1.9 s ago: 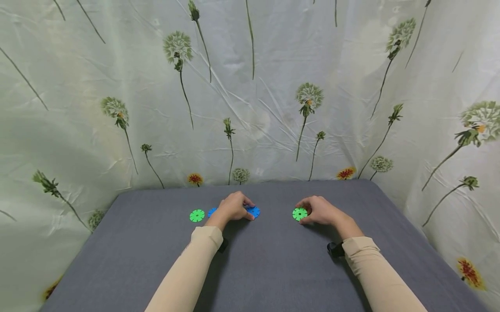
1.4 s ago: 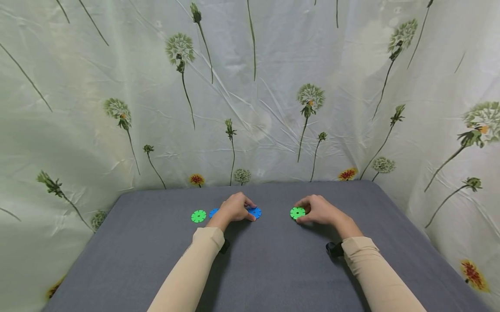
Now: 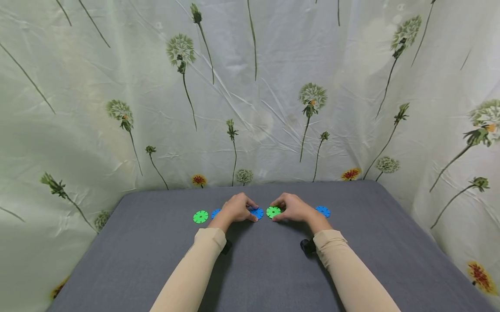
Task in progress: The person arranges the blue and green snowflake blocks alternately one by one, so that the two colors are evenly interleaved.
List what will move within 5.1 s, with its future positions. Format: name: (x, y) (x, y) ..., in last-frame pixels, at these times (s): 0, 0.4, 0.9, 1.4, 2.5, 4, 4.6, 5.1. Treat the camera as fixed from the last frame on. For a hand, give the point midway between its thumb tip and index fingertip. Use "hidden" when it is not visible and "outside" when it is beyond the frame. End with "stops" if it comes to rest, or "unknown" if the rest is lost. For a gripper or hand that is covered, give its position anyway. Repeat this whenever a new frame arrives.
left hand: (257, 215) (256, 216) (257, 215) (257, 216) (265, 213) (272, 214) stops
right hand: (269, 215) (268, 214) (268, 214) (268, 213) (316, 209) (322, 214) stops

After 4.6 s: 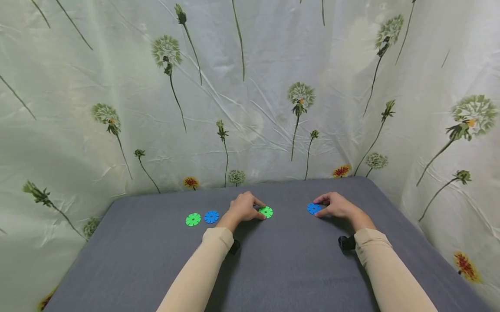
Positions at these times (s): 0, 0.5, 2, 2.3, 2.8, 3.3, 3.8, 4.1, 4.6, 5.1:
blue snowflake block: (314, 209) (314, 209) (316, 210) (316, 211) (314, 209) (313, 210) (307, 209) (300, 208) (287, 210) (280, 210)
right hand: (314, 211) (314, 212) (314, 213) (314, 214) (311, 212) (310, 213) (304, 212) (298, 210) (283, 212) (277, 213)

